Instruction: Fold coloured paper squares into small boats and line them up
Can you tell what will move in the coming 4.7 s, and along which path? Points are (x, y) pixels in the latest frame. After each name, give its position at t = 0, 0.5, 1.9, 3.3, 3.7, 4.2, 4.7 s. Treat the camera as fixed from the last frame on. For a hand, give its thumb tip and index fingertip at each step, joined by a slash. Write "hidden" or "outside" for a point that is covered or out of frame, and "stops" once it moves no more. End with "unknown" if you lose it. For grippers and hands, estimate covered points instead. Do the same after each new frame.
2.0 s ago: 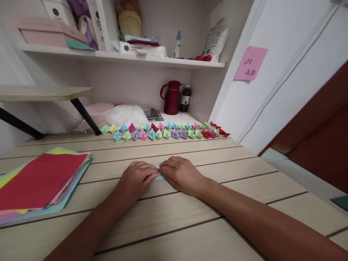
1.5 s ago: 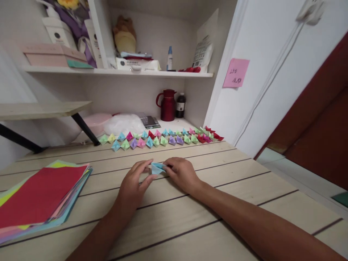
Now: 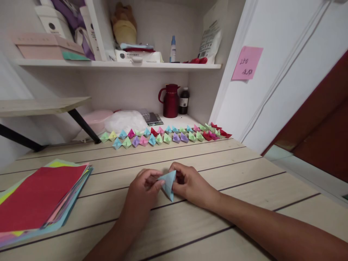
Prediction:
light blue folded paper: (169, 183) (168, 185) (168, 184) (173, 179) (173, 183) (176, 188) (174, 198)
left hand: (163, 179)/(161, 176) (159, 179)/(167, 178) (161, 186)/(162, 187) (161, 193)/(167, 181) (158, 186)/(163, 176) (164, 192)/(171, 189) (163, 200)/(171, 190)
right hand: (168, 187)/(173, 183) (171, 184)/(174, 184) (174, 183)/(172, 178) (180, 188)/(169, 172) (179, 177)/(172, 178) (180, 181)/(174, 179) (177, 192)/(170, 189)

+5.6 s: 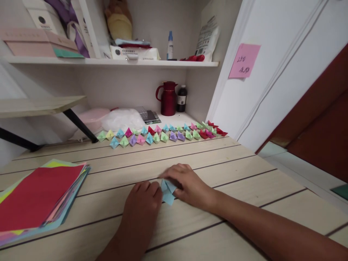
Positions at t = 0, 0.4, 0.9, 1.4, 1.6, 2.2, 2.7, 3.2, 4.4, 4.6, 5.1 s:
light blue folded paper: (168, 191) (167, 189) (169, 191) (167, 191) (168, 191) (167, 191) (167, 191) (166, 191) (164, 190) (164, 189) (160, 176)
left hand: (156, 194)/(160, 196) (156, 192)/(160, 195) (158, 192)/(167, 186) (157, 195)/(167, 190) (158, 196)/(167, 193) (163, 198)/(167, 191) (162, 192)/(167, 191) (158, 187)/(161, 192) (156, 182)/(154, 177) (158, 188)/(156, 181) (155, 184)/(151, 170)
right hand: (174, 188)/(163, 181) (171, 184)/(169, 185) (175, 201)/(169, 190) (180, 192)/(173, 194) (181, 192)/(175, 198) (174, 201)/(170, 191) (172, 198)/(171, 189) (169, 186)/(171, 185) (167, 183)/(161, 178) (168, 184)/(162, 179) (156, 175)/(164, 174)

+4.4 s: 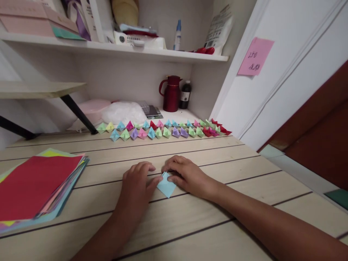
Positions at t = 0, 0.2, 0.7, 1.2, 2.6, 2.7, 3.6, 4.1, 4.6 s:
light blue folded paper: (166, 186) (167, 185) (163, 171) (156, 168) (162, 166) (162, 165) (163, 172) (163, 173) (166, 174)
left hand: (158, 177)/(156, 172) (160, 183)/(159, 176) (158, 179)/(154, 165) (159, 171)/(159, 166) (162, 172)/(161, 170) (163, 171)/(162, 172) (154, 171)/(160, 172) (153, 180)/(162, 176) (159, 180)/(166, 179)
right hand: (170, 179)/(164, 173) (170, 180)/(165, 174) (160, 170)/(168, 169) (160, 168)/(165, 166) (169, 167)/(174, 169) (170, 167)/(174, 170) (170, 174)/(168, 176) (169, 178)/(169, 178) (171, 178)/(170, 176)

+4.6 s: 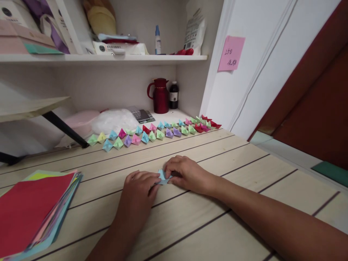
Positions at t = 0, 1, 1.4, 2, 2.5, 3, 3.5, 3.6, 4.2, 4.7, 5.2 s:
light blue folded paper: (163, 178) (163, 176) (164, 176) (163, 176) (160, 174) (158, 173) (157, 168) (159, 167) (157, 172) (158, 173) (162, 178)
left hand: (157, 185)/(164, 182) (154, 178)/(161, 174) (155, 178)/(161, 175) (155, 178)/(161, 176) (157, 176)/(160, 177) (155, 175)/(160, 177) (151, 170)/(155, 169) (151, 171)/(153, 166) (157, 175)/(157, 176) (156, 173)/(158, 172) (157, 172)/(152, 167)
right hand: (169, 181)/(167, 179) (168, 172)/(162, 173) (167, 183)/(163, 175) (163, 181)/(163, 175) (163, 177)/(162, 175) (160, 177)/(159, 175) (162, 168)/(160, 171) (163, 165)/(160, 169) (162, 168)/(162, 174) (163, 176)/(160, 175) (162, 180)/(160, 176)

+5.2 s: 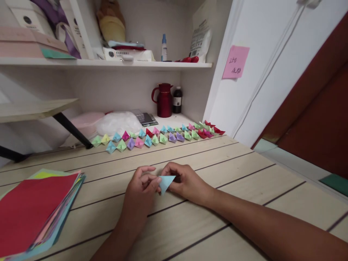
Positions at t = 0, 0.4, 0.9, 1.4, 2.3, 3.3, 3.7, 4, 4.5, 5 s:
light blue folded paper: (165, 183) (166, 175) (168, 183) (165, 186) (166, 182) (171, 205) (168, 178) (166, 182) (170, 184) (168, 177)
left hand: (160, 177)/(155, 171) (165, 177)/(168, 178) (155, 174)/(167, 183) (160, 179)/(163, 179) (163, 179)/(157, 178) (150, 175)/(151, 175) (163, 178)/(167, 178) (164, 180)/(165, 184) (166, 185)/(165, 188) (167, 184)/(169, 186)
right hand: (166, 185)/(163, 181) (170, 176)/(165, 173) (167, 178)/(162, 184) (167, 181)/(159, 184) (164, 175)/(159, 173) (178, 202)/(172, 203) (168, 177)/(172, 178) (166, 180)/(171, 181) (169, 185)/(173, 186) (169, 178)/(175, 181)

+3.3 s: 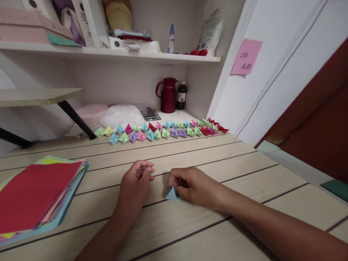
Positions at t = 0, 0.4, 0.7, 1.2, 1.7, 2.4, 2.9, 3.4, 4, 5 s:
light blue folded paper: (172, 194) (171, 169) (168, 172) (171, 174) (171, 168) (166, 162) (166, 163) (167, 163) (168, 164) (173, 170)
left hand: (152, 165)/(153, 165) (165, 168)/(169, 169) (166, 170)/(167, 175) (168, 175)/(167, 178) (169, 174)/(170, 176) (166, 166)/(168, 176) (166, 168)/(169, 176) (167, 168)/(170, 177) (168, 169)/(172, 179) (173, 174)/(176, 186)
right hand: (179, 192)/(172, 193) (171, 167)/(174, 169) (168, 170)/(173, 172) (171, 176)/(175, 177) (171, 168)/(177, 172) (172, 167)/(167, 160) (172, 167)/(166, 157) (173, 164)/(166, 162) (174, 165)/(166, 160) (172, 174)/(171, 161)

